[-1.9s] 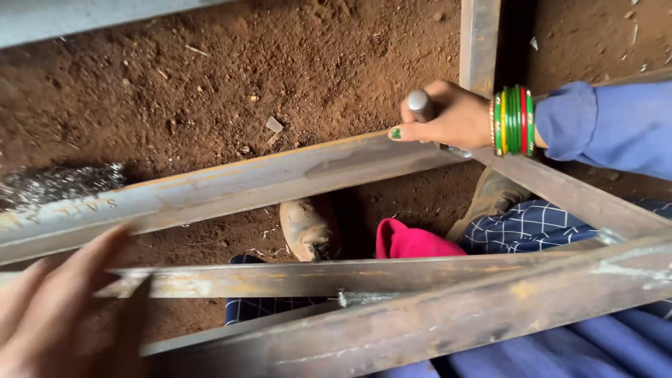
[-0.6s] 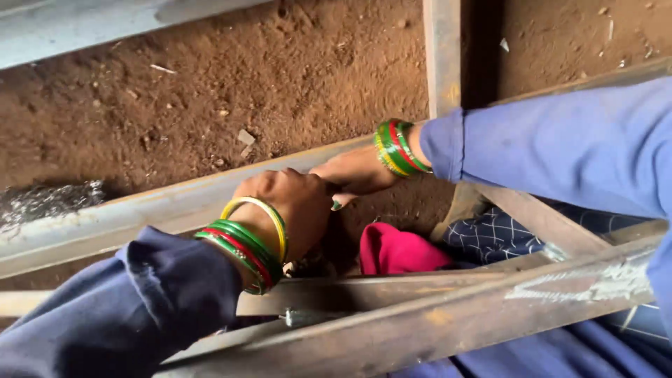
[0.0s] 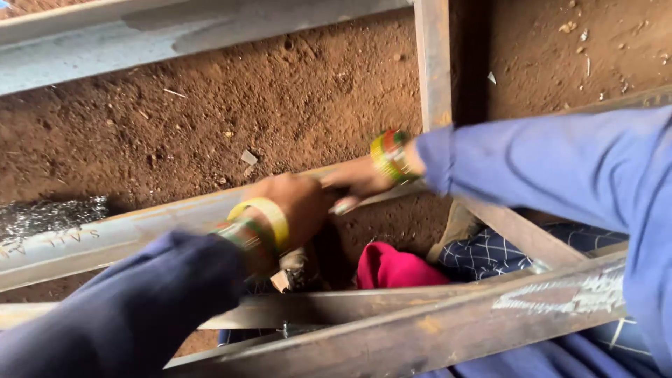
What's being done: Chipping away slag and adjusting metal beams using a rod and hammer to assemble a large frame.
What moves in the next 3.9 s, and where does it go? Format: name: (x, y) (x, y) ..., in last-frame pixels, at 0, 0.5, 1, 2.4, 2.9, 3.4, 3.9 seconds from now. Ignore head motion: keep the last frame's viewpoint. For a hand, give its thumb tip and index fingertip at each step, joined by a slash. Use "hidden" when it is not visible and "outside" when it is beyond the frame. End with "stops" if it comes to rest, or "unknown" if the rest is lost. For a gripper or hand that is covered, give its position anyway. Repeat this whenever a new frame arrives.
steel chisel rod: (335, 191) (345, 170) (363, 164) (352, 176) (361, 189) (371, 190) (381, 198)
left hand: (328, 208)/(317, 208) (332, 195)/(338, 192) (345, 192)/(348, 184) (336, 192)/(328, 190) (300, 214)/(300, 209) (347, 216)/(344, 202) (363, 218)/(355, 203)
right hand: (345, 214)/(313, 201) (351, 189)/(337, 184) (366, 193)/(350, 181) (370, 171)/(355, 162) (366, 167)/(355, 152) (435, 105)/(431, 98) (522, 141)/(526, 115)

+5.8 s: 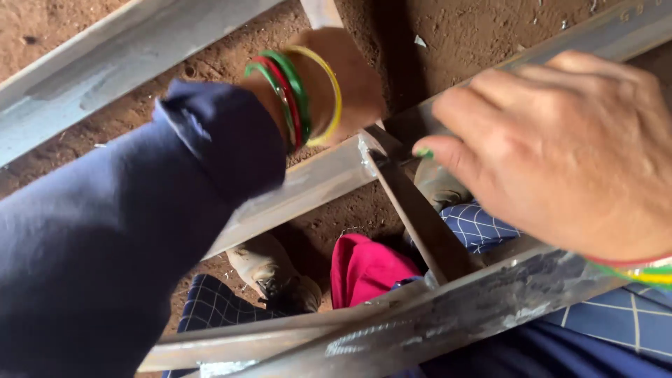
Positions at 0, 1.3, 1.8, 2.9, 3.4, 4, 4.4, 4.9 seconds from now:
steel chisel rod: (374, 128) (379, 18) outside outside outside outside outside outside
left hand: (327, 129)/(324, 117) outside/(409, 4) outside outside outside outside outside outside
right hand: (431, 157)/(462, 130) (467, 136)/(506, 96) (457, 136)/(510, 110) (481, 131)/(528, 95) (467, 130)/(503, 86) (471, 120)/(511, 84) (469, 120)/(514, 83) (470, 73)/(503, 28)

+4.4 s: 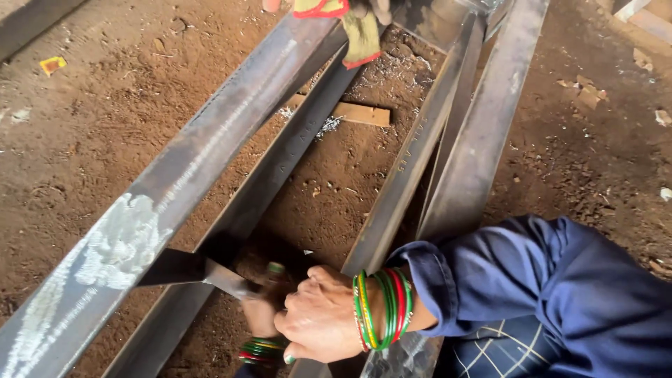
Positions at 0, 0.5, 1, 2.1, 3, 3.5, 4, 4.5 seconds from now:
steel chisel rod: (257, 292) (256, 288) (255, 283) (244, 291) (262, 279) (253, 268) (222, 299) (247, 284)
left hand: (278, 283)/(280, 286) (257, 262)/(254, 270) (252, 264)/(250, 266) (247, 276)/(245, 287) (269, 259)/(276, 270) (258, 256)/(260, 264) (234, 289)/(233, 281) (255, 261)/(260, 267)
right hand: (298, 361)/(314, 328) (287, 340)/(297, 309) (284, 351)/(309, 323) (271, 318)/(290, 310) (289, 326)/(296, 316) (288, 325)/(294, 313) (276, 349)/(292, 340) (273, 326)/(288, 311)

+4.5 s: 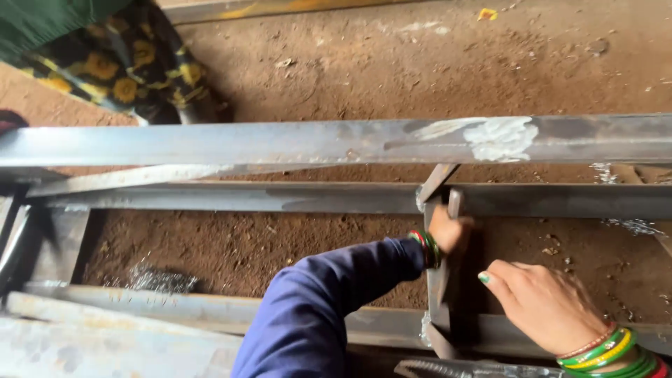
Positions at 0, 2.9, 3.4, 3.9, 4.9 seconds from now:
steel chisel rod: (450, 233) (269, 354) outside (207, 363) outside
left hand: (476, 228)/(472, 235) outside outside/(282, 377) (153, 304)/(157, 327) (197, 360)/(216, 363)

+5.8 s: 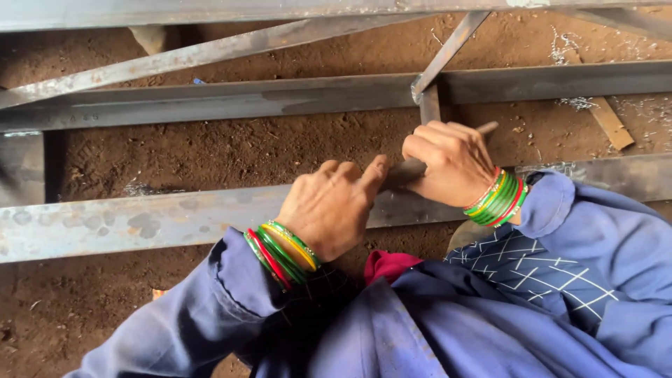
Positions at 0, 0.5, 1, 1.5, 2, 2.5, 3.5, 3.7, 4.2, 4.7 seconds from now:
steel chisel rod: (407, 170) (222, 97) (363, 52) (320, 55) (373, 51) (262, 82) (267, 70) (218, 83) (274, 77) (221, 81)
left hand: (357, 206)/(380, 155) (211, 129)/(220, 96) (339, 73)/(351, 45) (310, 71)/(321, 37) (355, 78)/(374, 34) (249, 106)/(254, 71) (261, 101)/(262, 71) (216, 90)/(220, 74) (269, 73)/(277, 63) (234, 76)/(241, 58)
right hand: (394, 176)/(415, 160) (379, 238)/(379, 178) (383, 244)/(393, 189) (377, 242)/(391, 189) (376, 240)/(385, 192) (380, 240)/(387, 194) (377, 228)/(396, 179) (374, 226)/(392, 175) stops

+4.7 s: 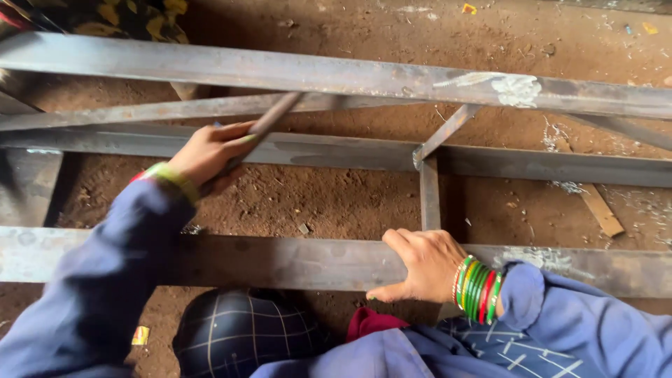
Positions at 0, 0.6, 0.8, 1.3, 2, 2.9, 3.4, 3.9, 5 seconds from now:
steel chisel rod: (248, 141) (263, 142) (336, 141) (252, 159) (277, 143) (217, 148) (332, 134) (323, 112) (306, 98)
left hand: (261, 138)/(268, 122) (275, 141)/(280, 126) (338, 147)/(342, 119) (255, 179)/(256, 146) (275, 160)/(284, 132) (217, 172)/(214, 143) (311, 164)/(315, 124) (315, 144)/(315, 105) (294, 122)/(299, 94)

